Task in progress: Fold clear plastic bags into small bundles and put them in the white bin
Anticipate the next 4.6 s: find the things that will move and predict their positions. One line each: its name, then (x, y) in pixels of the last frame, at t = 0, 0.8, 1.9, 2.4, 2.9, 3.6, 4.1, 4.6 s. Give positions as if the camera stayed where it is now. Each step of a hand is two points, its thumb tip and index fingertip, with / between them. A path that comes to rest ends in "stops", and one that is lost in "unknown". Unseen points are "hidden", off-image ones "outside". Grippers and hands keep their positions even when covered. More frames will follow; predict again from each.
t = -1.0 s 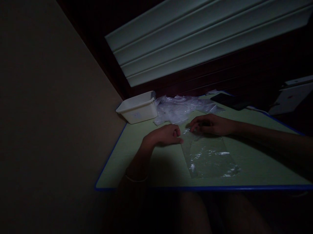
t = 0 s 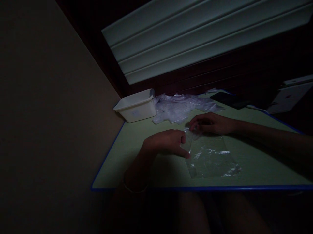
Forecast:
left hand: (189, 157)/(184, 145) (186, 160)/(178, 155) (187, 132)/(190, 133) (188, 134)/(192, 133) (187, 134)/(194, 135) (187, 134)/(194, 135) (187, 134)/(194, 134) (187, 134)/(192, 129)
right hand: (196, 130)/(189, 128) (195, 129)/(188, 127) (196, 130)/(190, 129) (195, 128)/(191, 127) (198, 119)/(195, 118) (209, 125)/(222, 128) (206, 126)/(216, 129) (203, 124)/(203, 123)

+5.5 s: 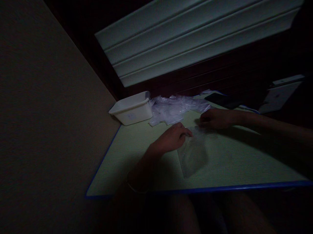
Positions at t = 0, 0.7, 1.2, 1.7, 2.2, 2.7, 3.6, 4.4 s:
left hand: (184, 136)/(194, 137) (184, 136)/(194, 135) (185, 134)/(189, 130) (183, 135)/(181, 130) (183, 136)/(181, 133) (182, 136)/(181, 130) (179, 136)/(178, 134) (182, 139)/(183, 138)
right hand: (199, 126)/(205, 127) (195, 122)/(198, 124) (193, 129)/(189, 122) (191, 127)/(187, 120) (192, 132)/(190, 128) (194, 134)/(191, 131) (193, 133)/(190, 130) (196, 139)/(193, 136)

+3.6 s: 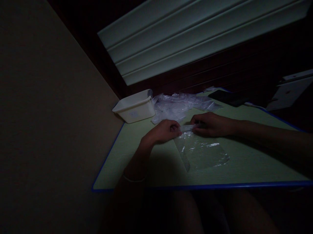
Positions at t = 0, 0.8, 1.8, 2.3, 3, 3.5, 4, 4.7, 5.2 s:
clear plastic bag: (201, 149) (205, 153) (208, 156) (205, 156) stops
left hand: (181, 134)/(181, 131) (185, 137)/(186, 136) (192, 154)/(185, 142) (185, 144)/(181, 137) (185, 147)/(182, 139) (184, 143)/(185, 143) (181, 142)/(185, 142) (183, 141)/(185, 139) (185, 143)/(187, 142)
right hand: (196, 131)/(193, 128) (199, 137)/(195, 133) (201, 150)/(194, 139) (200, 138)/(195, 138) (200, 141)/(187, 139) (200, 140)/(187, 139) (201, 140)/(191, 142) (200, 138)/(191, 138) (191, 129)/(191, 130)

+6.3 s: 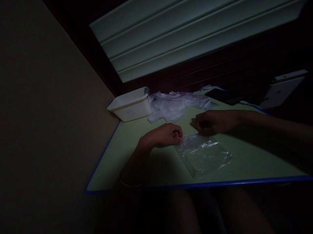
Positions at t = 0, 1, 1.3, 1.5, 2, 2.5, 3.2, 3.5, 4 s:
clear plastic bag: (202, 154) (194, 143) (186, 117) (185, 111) (187, 112) (188, 118) (188, 123) (192, 126) (198, 134)
left hand: (182, 143)/(182, 140) (189, 137)/(185, 139) (181, 116)/(179, 118) (178, 111)/(178, 113) (182, 113)/(181, 112) (184, 116)/(183, 116) (180, 116)/(179, 113) (181, 121)/(184, 118) (190, 128)/(190, 111)
right hand: (202, 133)/(202, 133) (192, 122)/(193, 121) (193, 104)/(190, 110) (192, 107)/(190, 110) (190, 113)/(187, 112) (189, 115)/(191, 116) (197, 110)/(195, 110) (198, 101)/(194, 104) (193, 123)/(198, 127)

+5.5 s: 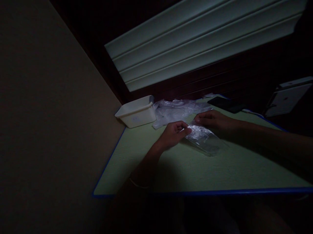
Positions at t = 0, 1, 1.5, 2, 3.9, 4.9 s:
clear plastic bag: (204, 139) (195, 136) (191, 133) (188, 130) (194, 132) (194, 131)
left hand: (193, 130)/(189, 131) (190, 125)/(187, 125) (186, 123)/(183, 124) (180, 120)/(177, 121) (186, 123)/(183, 124) (191, 128)/(188, 130)
right hand: (193, 121)/(198, 127) (192, 120)/(197, 125) (191, 130)/(194, 132) unknown

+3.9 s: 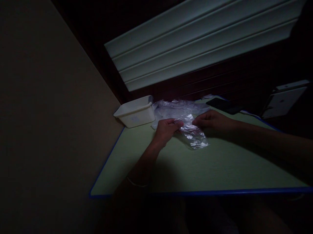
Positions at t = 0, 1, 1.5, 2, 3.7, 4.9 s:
left hand: (185, 123)/(182, 124) (189, 128)/(187, 130) (185, 121)/(185, 123) (185, 121)/(184, 123) (185, 121)/(183, 122) (188, 123)/(185, 126)
right hand: (193, 124)/(196, 129) (194, 116)/(196, 122) (192, 119)/(196, 125) (192, 119)/(193, 124) (192, 123)/(194, 128) (192, 124)/(193, 128)

